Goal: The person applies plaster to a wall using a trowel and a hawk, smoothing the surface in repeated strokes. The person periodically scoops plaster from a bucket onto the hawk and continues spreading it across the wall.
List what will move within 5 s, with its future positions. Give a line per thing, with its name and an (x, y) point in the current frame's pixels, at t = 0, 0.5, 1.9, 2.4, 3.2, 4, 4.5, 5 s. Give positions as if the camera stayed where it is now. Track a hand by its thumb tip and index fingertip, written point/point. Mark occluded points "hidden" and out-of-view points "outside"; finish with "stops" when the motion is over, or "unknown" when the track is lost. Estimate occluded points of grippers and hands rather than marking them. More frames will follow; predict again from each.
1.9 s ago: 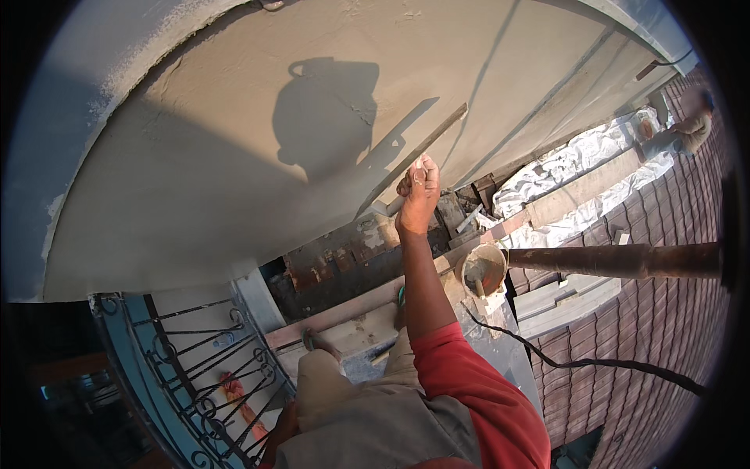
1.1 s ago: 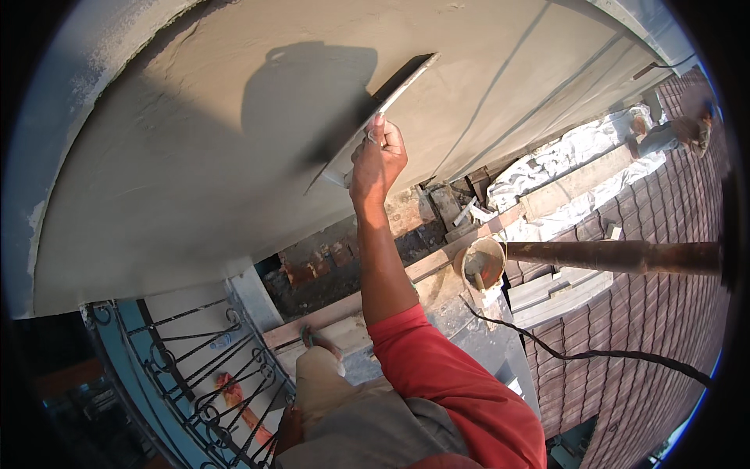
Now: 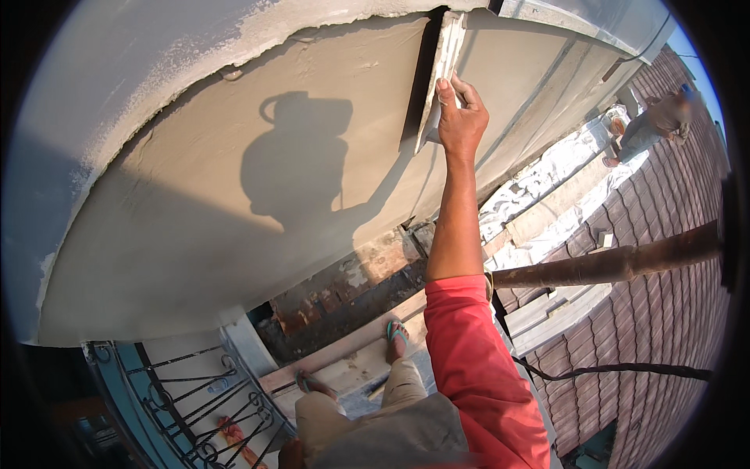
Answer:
long rectangular plastering trowel: (442, 80) (396, 87) (215, 161) (149, 194) (168, 241) (318, 119) (221, 154) (141, 250)
left hand: (297, 440)/(295, 441) (292, 439)/(293, 438) (283, 440)/(280, 436) (203, 433)/(192, 424) (245, 439)/(236, 433) (285, 439)/(281, 437) (276, 440)/(273, 439) (270, 443)/(267, 441)
right hand: (437, 81)/(448, 80) (390, 95)/(409, 88) (220, 191)/(237, 165) (171, 210)/(148, 190) (178, 261)/(156, 254) (303, 136)/(335, 113) (222, 181)/(242, 150) (161, 271)/(148, 247)

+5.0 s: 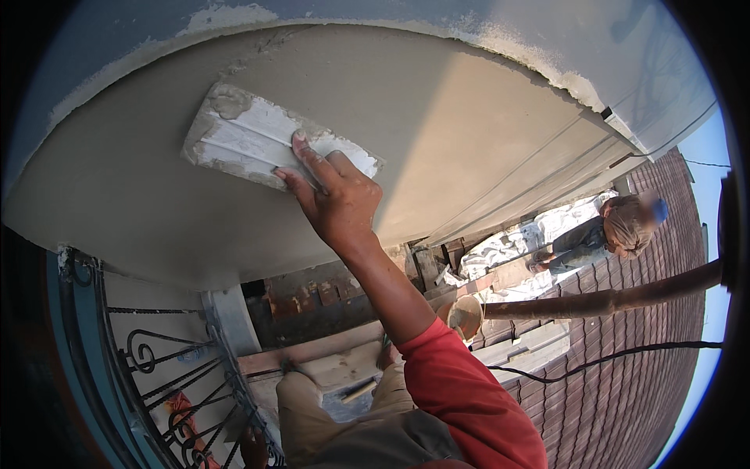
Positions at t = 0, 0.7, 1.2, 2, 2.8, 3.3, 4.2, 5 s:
long rectangular plastering trowel: (279, 143) (294, 63) (256, 207) (231, 139) (328, 110) (427, 112) (523, 128) (575, 172)
left hand: (257, 431)/(250, 429) (276, 434)/(268, 432) (265, 432)/(257, 430) (290, 450)/(284, 450) (289, 451)/(281, 451) (293, 439)/(282, 437) (310, 418)/(294, 417) (312, 407)/(296, 405)
right hand: (289, 179)/(301, 142) (311, 91)/(284, 55) (260, 230)/(236, 210) (217, 197)/(223, 199) (298, 156)/(301, 163) (407, 143)/(402, 147) (518, 140)/(513, 143) (575, 171)/(572, 174)

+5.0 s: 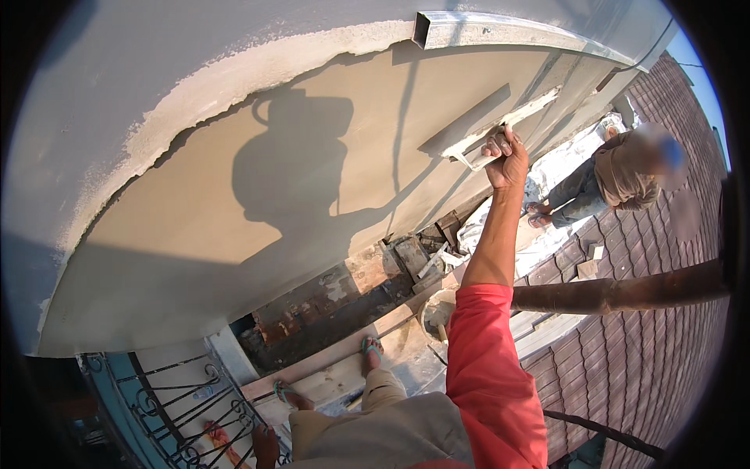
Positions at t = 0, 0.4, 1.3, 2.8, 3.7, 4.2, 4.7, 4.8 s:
long rectangular plastering trowel: (504, 125) (498, 142) (318, 142) (316, 314) (336, 304) (273, 363) (295, 368) (293, 374)
left hand: (270, 427)/(263, 425) (269, 421)/(262, 418) (270, 428)/(264, 425) (271, 435)/(269, 433) (293, 375)/(313, 377) (261, 394)/(286, 386) (290, 400)/(302, 393) (292, 407)/(294, 399)
right hand: (503, 124)/(499, 131) (499, 152)/(501, 147) (323, 152)/(331, 167) (331, 304)/(313, 308) (344, 302)/(335, 302) (281, 353)/(267, 349) (343, 351)/(333, 354) (375, 345)/(368, 347)

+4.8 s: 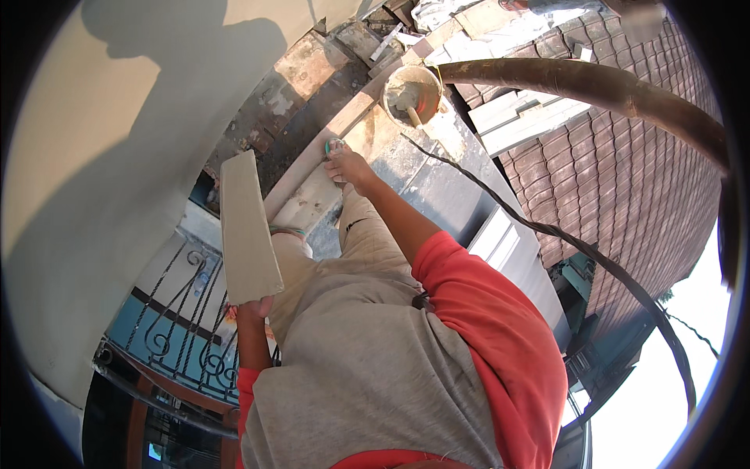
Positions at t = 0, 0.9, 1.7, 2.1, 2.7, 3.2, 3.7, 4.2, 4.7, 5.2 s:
long rectangular plastering trowel: (247, 229) (254, 231) (258, 194) (268, 186) (274, 181) (278, 176) (332, 148) (358, 157) (340, 161) (328, 151)
plaster bucket: (412, 96) (410, 96) (386, 123) stops
small wooden-handled scoop trowel: (411, 110) (411, 110) (411, 110) (383, 135) (388, 135) (383, 141) (392, 148) (384, 157) (390, 149) hidden
left hand: (260, 270)/(262, 258) (243, 260)/(252, 256) (248, 217)/(253, 215) (258, 204)/(262, 203) (257, 197)/(265, 197) (261, 194)/(270, 194) (312, 157)/(329, 161) (335, 165)/(349, 168) (304, 165)/(316, 165) (303, 192)/(316, 178)
right hand: (330, 154)/(324, 158) (403, 129)/(397, 132) (379, 154)/(377, 156) (381, 147)/(388, 144) (390, 146)/(391, 147) (388, 146)/(392, 148) (400, 164)/(395, 171) (378, 174)/(385, 165) (383, 159)/(391, 161) (382, 177)/(384, 170)

